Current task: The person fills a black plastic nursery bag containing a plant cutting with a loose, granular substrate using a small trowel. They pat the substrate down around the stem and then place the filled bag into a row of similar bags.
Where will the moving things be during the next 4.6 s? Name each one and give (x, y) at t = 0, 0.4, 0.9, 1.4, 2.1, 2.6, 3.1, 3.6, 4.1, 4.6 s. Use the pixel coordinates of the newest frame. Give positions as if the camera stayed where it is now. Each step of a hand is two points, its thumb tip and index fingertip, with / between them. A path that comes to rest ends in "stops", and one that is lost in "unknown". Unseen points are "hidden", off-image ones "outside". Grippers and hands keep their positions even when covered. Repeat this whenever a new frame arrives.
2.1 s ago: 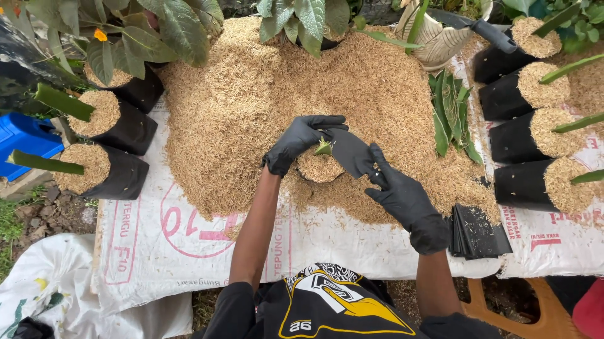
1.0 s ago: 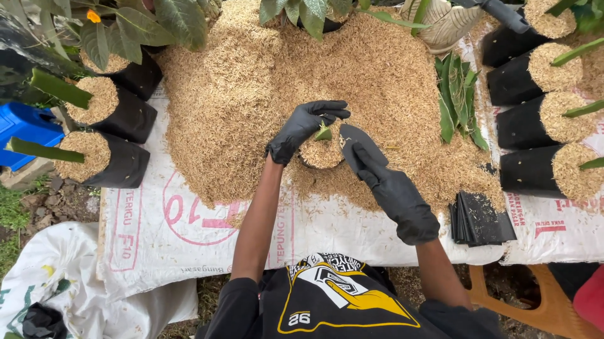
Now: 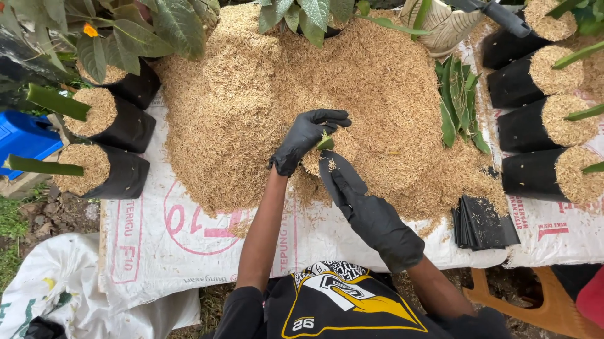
small black trowel: (345, 185) (370, 183) (367, 159) (369, 155) (372, 160) (377, 156) (354, 106) (340, 103) (372, 136) (368, 147)
left hand: (341, 129)/(348, 114) (316, 122)/(328, 115) (327, 125)/(335, 112) (341, 138)/(354, 117) (340, 143)/(350, 124) (344, 141)/(351, 123) (319, 118)/(320, 108) (329, 126)/(321, 120) (316, 134)/(323, 120) (323, 131)/(313, 108)
right hand: (338, 206)/(345, 201) (368, 208)/(365, 184) (375, 173)/(364, 159) (372, 169)/(364, 146) (383, 175)/(397, 141) (400, 161)/(400, 154) (374, 87)/(379, 85) (332, 103)/(337, 99) (372, 128)/(383, 131) (369, 141)/(378, 147)

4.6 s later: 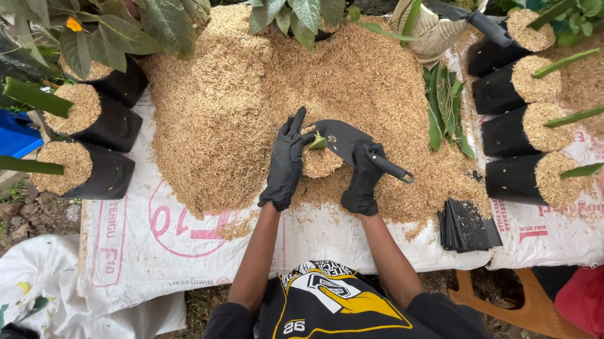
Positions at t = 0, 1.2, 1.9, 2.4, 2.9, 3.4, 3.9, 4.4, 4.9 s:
small black trowel: (359, 149) (346, 180) (362, 161) (361, 148) (356, 146) (386, 169) (354, 174) (354, 176) (371, 162)
left hand: (314, 132)/(304, 109) (310, 163)/(298, 124) (309, 156)/(287, 122) (301, 146)/(309, 119) (310, 135)/(296, 105) (314, 155)/(307, 124) (319, 156)/(284, 117) (310, 165)/(293, 113) (310, 153)/(299, 128)
right hand: (360, 144)/(368, 150) (348, 173)/(356, 179) (362, 161)/(372, 168) (362, 143)/(373, 150) (357, 142)/(366, 142) (387, 163)/(397, 159) (352, 166)/(360, 160) (349, 167)/(358, 162) (375, 155)/(387, 147)

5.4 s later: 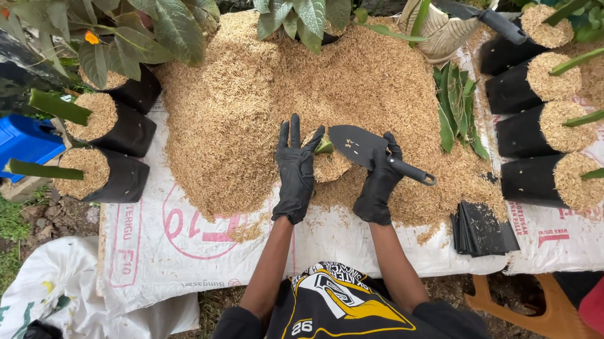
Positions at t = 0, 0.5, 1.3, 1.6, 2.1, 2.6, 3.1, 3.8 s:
small black trowel: (374, 153) (389, 181) (356, 193) (356, 196) (355, 193) (350, 189) (368, 195) (358, 156)
left hand: (314, 146)/(284, 120) (325, 156)/(321, 134) (333, 153)/(308, 116) (333, 157)/(311, 117) (331, 158)/(313, 121) (331, 155)/(317, 123) (326, 160)/(320, 134) (315, 147)/(305, 121)
right hand: (374, 145)/(389, 129) (391, 169)/(406, 157) (354, 191)/(364, 183) (351, 194)/(362, 189) (362, 214)/(366, 179) (347, 208)/(344, 196) (365, 218)/(362, 194) (360, 179)/(357, 156)

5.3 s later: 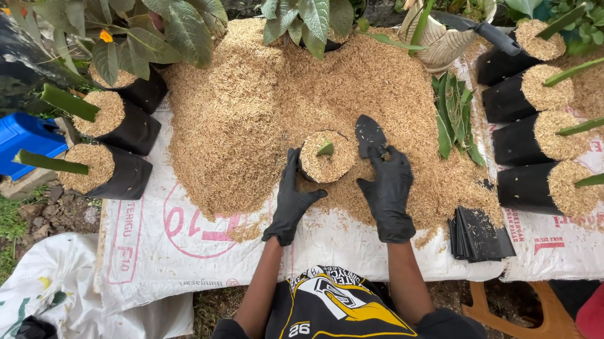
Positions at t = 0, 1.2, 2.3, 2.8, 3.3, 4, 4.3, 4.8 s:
black nursery bag with cutting: (327, 158) (329, 145) (330, 149) (306, 169) (196, 246) (160, 249) (138, 249) (80, 248)
left hand: (330, 191)/(296, 147) (334, 173)/(299, 130) (331, 161)/(300, 131) (322, 192)/(277, 151) (234, 249)/(172, 242) (208, 236)/(131, 252) (189, 224)/(118, 253) (150, 222)/(83, 264)
right hand: (358, 184)/(368, 152) (333, 175)/(361, 136) (322, 166)/(347, 133) (308, 192)/(324, 155) (219, 257)/(214, 217) (202, 243)/(186, 211) (195, 243)/(181, 211) (237, 221)/(225, 202)

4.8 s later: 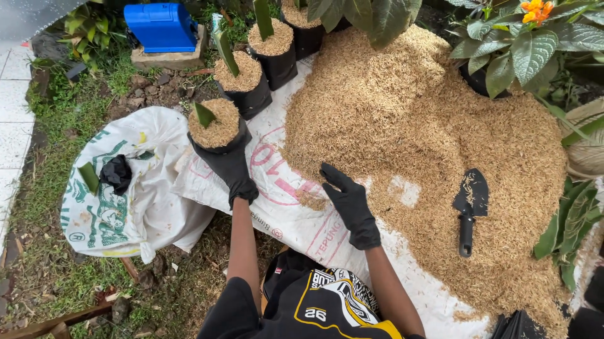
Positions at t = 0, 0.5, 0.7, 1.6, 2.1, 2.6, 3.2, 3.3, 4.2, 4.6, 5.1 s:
black nursery bag with cutting: (217, 127) (209, 114) (208, 115) stops
small black trowel: (469, 205) (469, 205) (469, 205) (469, 205) (469, 205) (469, 208) (354, 198) (362, 195) (464, 160) (399, 226) (457, 173)
left hand: (258, 142)/(196, 141) (230, 137)/(171, 142) (237, 121)/(180, 124) (238, 119)/(185, 122) (243, 119)/(193, 119) (248, 131)/(196, 153) (350, 138)/(372, 131) (362, 141)/(382, 137) (396, 179)/(408, 164) (390, 168)/(409, 159) (395, 175)/(402, 163)
right hand: (323, 187)/(325, 165) (389, 241)/(392, 232) (388, 241)/(389, 233) (392, 243)/(392, 234) (400, 243)/(401, 237) (475, 224)/(487, 221) (372, 218)/(376, 207) (379, 214)/(381, 203) (472, 183)/(478, 177) (427, 239)/(425, 228) (476, 183)/(478, 176)

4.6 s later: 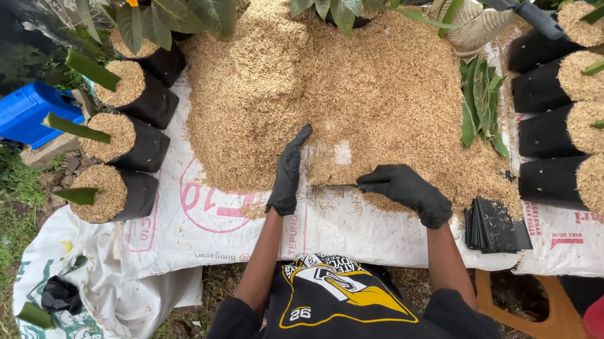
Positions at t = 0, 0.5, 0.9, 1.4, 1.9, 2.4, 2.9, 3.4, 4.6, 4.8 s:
small black trowel: (342, 186) (367, 110) (399, 110) (370, 177) (385, 118) (422, 91) (419, 95) stops
empty folded black nursery bag: hidden hidden hidden hidden hidden hidden (489, 223) (499, 218) (359, 174) (354, 165)
left hand: (296, 147)/(310, 127) (308, 148)/(310, 133) (304, 149)/(310, 135) (304, 150)/(311, 137) (307, 151)/(314, 137) (311, 150)/(317, 137) (316, 150)/(322, 138) (317, 151)/(323, 139) (345, 164)/(342, 159) (333, 157)/(331, 154)
right hand: (364, 189)/(358, 179) (381, 114)/(380, 106) (409, 130)/(415, 121) (393, 186)/(389, 176) (399, 134)/(402, 126) (431, 125)/(439, 110) (486, 220)/(505, 214) (511, 228)/(512, 223) (364, 156)/(366, 145) (365, 161)/(373, 146)

